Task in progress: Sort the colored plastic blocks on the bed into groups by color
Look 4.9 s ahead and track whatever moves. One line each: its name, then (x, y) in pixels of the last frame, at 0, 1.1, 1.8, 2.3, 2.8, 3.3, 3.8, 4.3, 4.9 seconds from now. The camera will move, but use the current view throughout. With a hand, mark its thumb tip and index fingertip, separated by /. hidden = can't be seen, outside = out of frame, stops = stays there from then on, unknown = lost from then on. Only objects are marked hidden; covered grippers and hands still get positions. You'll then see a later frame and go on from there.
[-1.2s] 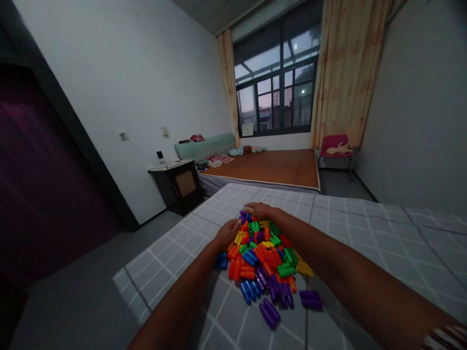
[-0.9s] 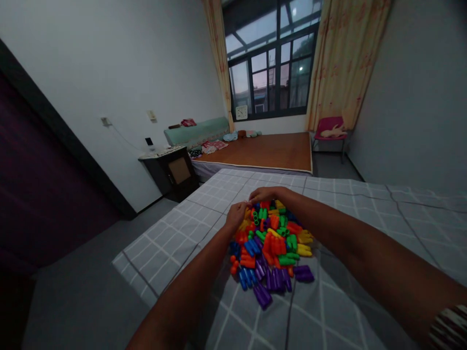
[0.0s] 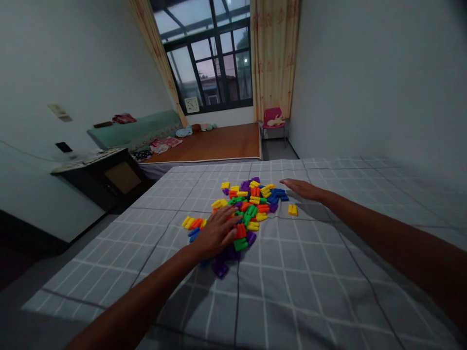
pile of colored plastic blocks: (242, 216) (246, 210) (236, 211) (225, 208) (221, 218) (228, 221) (236, 226) (246, 228) (250, 224)
left hand: (234, 229)/(241, 217) (272, 245)/(278, 232) (242, 220)/(242, 219) (272, 212)/(273, 206) (202, 198)/(206, 194) (221, 196)/(229, 198) (211, 183)/(215, 184) (247, 189)/(254, 189) (227, 238)/(228, 224)
right hand: (284, 185)/(278, 185) (286, 211)/(280, 204) (287, 212)/(282, 207) (289, 209)/(285, 207) (283, 197)/(280, 196) (269, 192)/(268, 190) (255, 178)/(252, 180) (262, 192)/(262, 193) (286, 201)/(279, 195)

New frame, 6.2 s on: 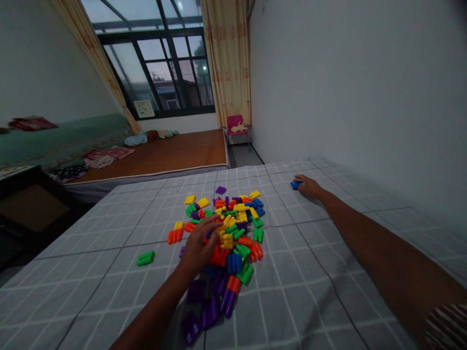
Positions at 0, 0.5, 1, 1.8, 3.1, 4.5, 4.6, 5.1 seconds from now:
blue plastic block: (296, 185) (289, 188) (284, 186) stops
blue plastic block: hidden hidden (256, 205) (262, 207) (299, 186) (294, 186) stops
left hand: (217, 232)/(224, 227) (238, 204)/(245, 203) (246, 210)/(253, 206) (260, 210)/(262, 204) (244, 215)/(251, 212) (233, 222)/(238, 219) (233, 221)/(238, 218) (238, 224)/(239, 221)
right hand: (299, 189)/(293, 178) (292, 191)/(285, 184) (262, 207)/(253, 201) (267, 210)/(266, 208) (296, 191)/(297, 182) (261, 207)/(256, 202) (265, 206)/(259, 202) (254, 208)/(247, 206)

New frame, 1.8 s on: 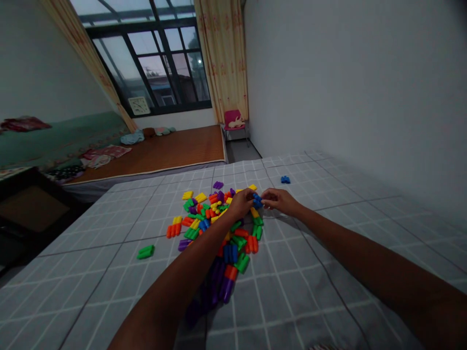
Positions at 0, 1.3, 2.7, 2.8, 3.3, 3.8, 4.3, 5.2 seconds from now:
blue plastic block: (257, 199) (294, 178) (289, 179) stops
blue plastic block: hidden hidden hidden hidden (241, 201) (251, 202) (272, 189) (302, 173)
left hand: (256, 203)/(258, 197) (240, 208)/(246, 205) (229, 215)/(234, 212) (229, 215)/(234, 211) (234, 217)/(235, 214) (220, 212)/(222, 203) (221, 213)/(226, 208) (221, 213)/(226, 208)
right hand: (262, 203)/(262, 200) (292, 184)/(292, 175) (257, 200)/(252, 196) (260, 199)/(254, 195) (250, 201)/(242, 199) (256, 196)/(251, 195) (272, 195)/(268, 190) (302, 176)/(298, 170)

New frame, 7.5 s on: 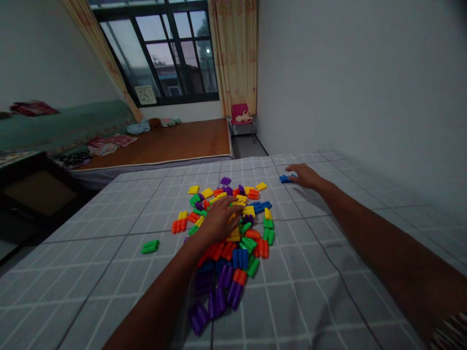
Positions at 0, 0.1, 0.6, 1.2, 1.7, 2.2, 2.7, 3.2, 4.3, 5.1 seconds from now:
blue plastic block: (264, 205) (264, 205) (257, 206) (247, 202) (238, 207) (237, 207) (238, 205) (294, 188) (268, 211) (261, 214)
orange plastic block: hidden hidden hidden hidden hidden hidden hidden (254, 195) (254, 195) (270, 198)
left hand: (240, 219)/(245, 210) (250, 233)/(256, 222) (232, 226)/(233, 227) (243, 214)/(244, 210) (239, 212)/(240, 204) (234, 200)/(234, 200) (235, 202)/(233, 203) (227, 194)/(227, 194) (227, 202)/(228, 201) (230, 207)/(234, 206)
right hand: (289, 181)/(284, 174) (276, 195)/(269, 191) (262, 210)/(254, 203) (252, 209)/(246, 199) (242, 204)/(237, 201) (237, 217)/(236, 207) (240, 207)/(239, 204) (296, 187)/(297, 186) (265, 221)/(264, 208) (272, 200)/(263, 196)

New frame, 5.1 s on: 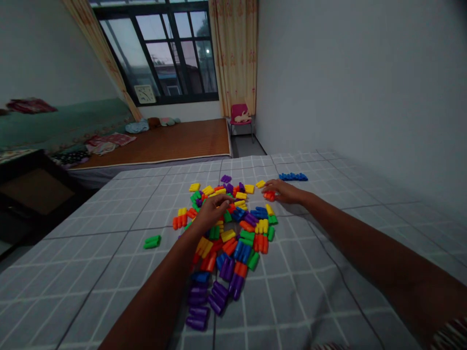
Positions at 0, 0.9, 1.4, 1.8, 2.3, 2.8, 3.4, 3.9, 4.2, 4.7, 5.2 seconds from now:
orange plastic block: (269, 195) (321, 174) (316, 177) (317, 177) (309, 176) (287, 191) stops
orange plastic block: hidden hidden hidden hidden hidden hidden hidden hidden (230, 195) (231, 203) (256, 209)
left hand: (230, 203)/(234, 203) (236, 208)/(237, 208) (236, 209)/(238, 211) (235, 211)/(238, 212) (236, 213)/(239, 213) (237, 213)/(240, 213) (236, 214)/(240, 215) (217, 201)/(223, 200) (219, 202)/(225, 197) (235, 206)/(238, 201) (231, 201)/(235, 198)
right hand: (271, 198)/(262, 194) (323, 177)/(317, 172) (318, 180)/(314, 173) (317, 179)/(314, 173) (312, 179)/(309, 171) (288, 196)/(284, 188) (290, 196)/(284, 183) (248, 189)/(241, 186) (238, 192)/(234, 193) (241, 198)/(234, 199) (261, 209)/(250, 206)

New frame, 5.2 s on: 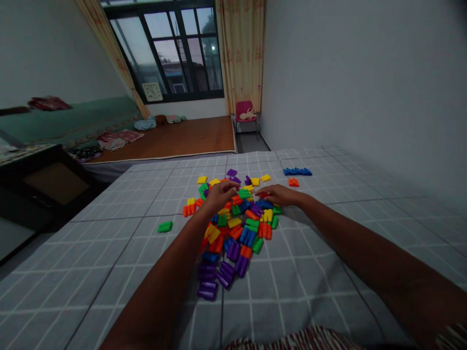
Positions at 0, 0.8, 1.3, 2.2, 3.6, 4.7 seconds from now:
orange plastic block: (261, 198) (308, 185) (301, 182) stops
orange plastic block: hidden hidden hidden (211, 191) (311, 184) (317, 185)
left hand: (237, 191)/(241, 188) (232, 208)/(237, 206) (229, 206)/(235, 205) (206, 204)/(213, 199) (228, 215)/(233, 208) (246, 199)/(250, 190)
right hand: (265, 200)/(255, 197) (308, 187)/(309, 180) (295, 184)/(298, 174) (220, 204)/(213, 197) (307, 175)/(306, 173) (266, 195)/(261, 191)

